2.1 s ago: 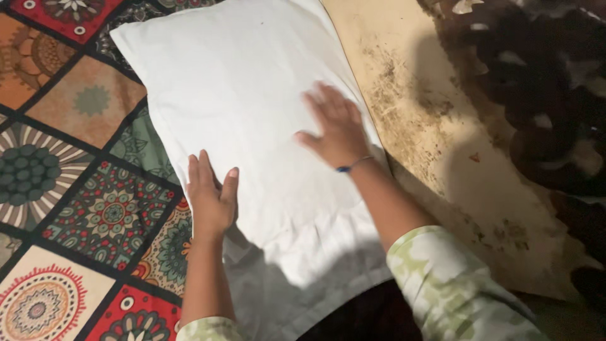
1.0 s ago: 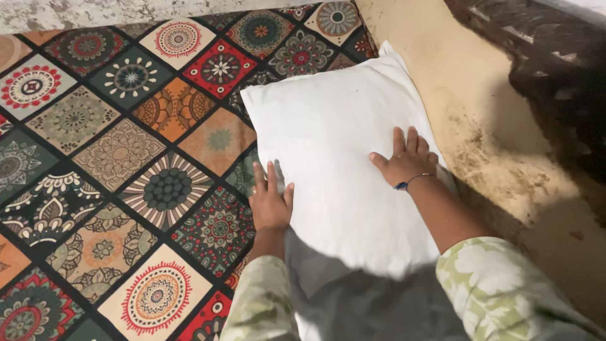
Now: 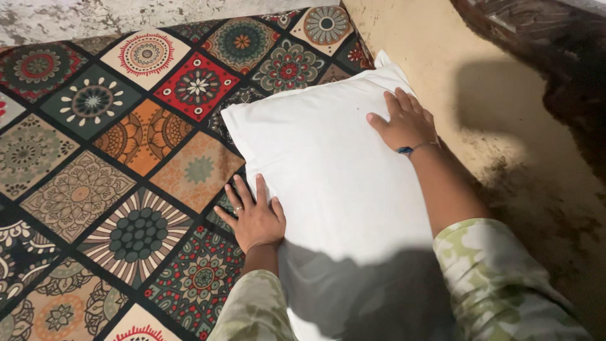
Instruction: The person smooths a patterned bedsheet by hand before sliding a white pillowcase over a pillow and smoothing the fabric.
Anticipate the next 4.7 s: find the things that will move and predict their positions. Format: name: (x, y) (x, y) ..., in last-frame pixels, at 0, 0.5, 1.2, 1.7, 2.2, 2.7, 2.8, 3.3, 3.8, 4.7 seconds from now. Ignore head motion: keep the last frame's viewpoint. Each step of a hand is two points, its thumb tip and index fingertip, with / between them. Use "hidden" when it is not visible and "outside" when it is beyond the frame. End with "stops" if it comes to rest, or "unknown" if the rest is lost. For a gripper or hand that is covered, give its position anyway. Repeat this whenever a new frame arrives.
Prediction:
pillow in white pillowcase: (341, 208) (359, 202) (337, 206) (342, 205) (340, 197) (350, 197) (353, 196) (353, 196) (351, 191) (355, 189)
right hand: (366, 117)/(385, 93) (255, 148)/(269, 109) (344, 69)/(364, 74) (370, 75)/(374, 78) (376, 43)/(375, 44) (281, 98)/(301, 80) (248, 131)/(260, 102) (249, 134)/(256, 104) (239, 110)/(233, 107) (206, 178)/(192, 149)

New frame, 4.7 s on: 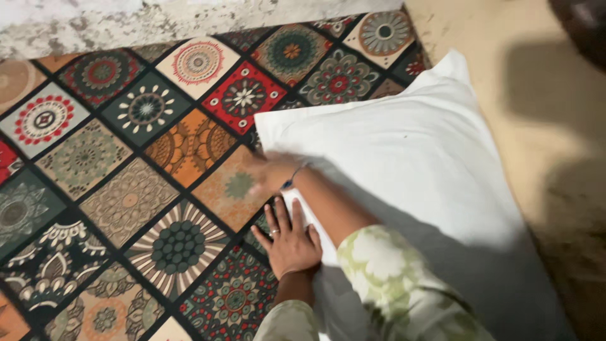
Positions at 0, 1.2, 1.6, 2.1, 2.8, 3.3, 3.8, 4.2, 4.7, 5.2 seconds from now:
pillow in white pillowcase: (402, 223) (406, 247) (405, 240) (403, 258) (403, 265) (406, 262) (407, 264) (414, 286) (415, 273) (421, 287)
left hand: (312, 227)/(293, 199) (294, 261)/(274, 237) (303, 296)/(283, 269) (296, 302)/(286, 283) outside outside outside outside outside outside
right hand: (247, 196)/(235, 164) (330, 281)/(320, 260) (313, 258)/(301, 234) (323, 330)/(315, 290) (343, 319)/(347, 275) (392, 310)/(402, 271) outside (466, 330)/(515, 303) outside outside

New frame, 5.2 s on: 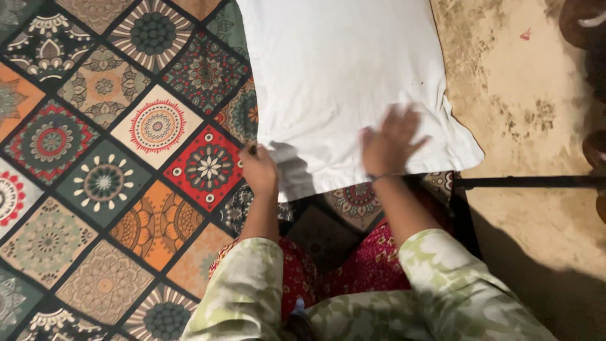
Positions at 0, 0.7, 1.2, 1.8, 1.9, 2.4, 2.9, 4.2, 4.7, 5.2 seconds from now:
pillow in white pillowcase: (343, 28) (344, 40) (344, 36) (344, 30) (340, 28) (335, 2) (332, 2) outside outside outside
left hand: (261, 146)/(249, 147) (282, 175)/(255, 158) (291, 162)/(272, 140) (305, 133)/(270, 117) (316, 118)/(286, 97) (291, 53)/(265, 44) outside outside outside outside
right hand: (365, 128)/(397, 104) (296, 186)/(293, 180) (392, 137)/(424, 111) (399, 124)/(444, 100) (378, 109)/(416, 79) (384, 38)/(412, 7) outside outside stops

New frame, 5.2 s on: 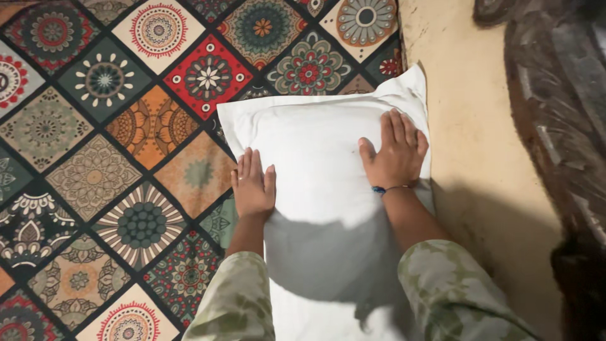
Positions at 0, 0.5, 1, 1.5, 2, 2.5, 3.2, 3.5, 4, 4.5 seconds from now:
pillow in white pillowcase: (336, 218) (340, 219) (339, 212) (335, 221) (333, 217) (335, 226) (338, 243) (340, 236) stops
left hand: (273, 167)/(254, 150) (337, 130)/(318, 107) (319, 161)/(281, 146) (337, 170)/(299, 149) (338, 168)/(299, 147) (339, 182)/(302, 155) (263, 261)/(256, 237) (257, 267)/(247, 240) stops
right hand: (363, 141)/(385, 114) (363, 141)/(385, 115) (364, 140)/(385, 115) (334, 134)/(342, 102) (360, 106)/(386, 82) (376, 149)/(409, 124) (269, 260)/(258, 241) (269, 203)/(273, 166) (262, 191)/(262, 158) (272, 237)/(277, 199)

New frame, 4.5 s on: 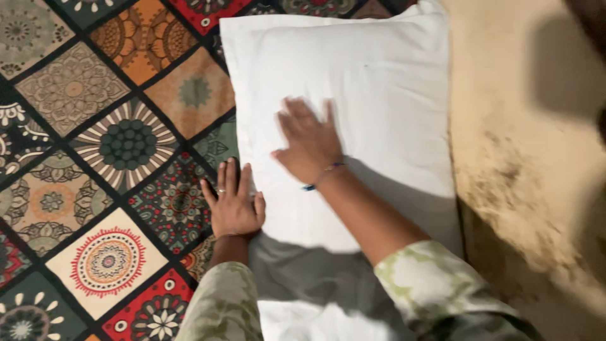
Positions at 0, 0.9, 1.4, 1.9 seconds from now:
pillow in white pillowcase: (346, 156) (352, 200) (358, 205) (354, 212)
left hand: (259, 194)/(245, 164) (325, 270)/(285, 242) (308, 261)/(275, 236) (353, 289)/(292, 245)
right hand: (275, 155)/(282, 116) (359, 209)/(389, 173) (349, 243)/(366, 212) (418, 254)/(442, 232)

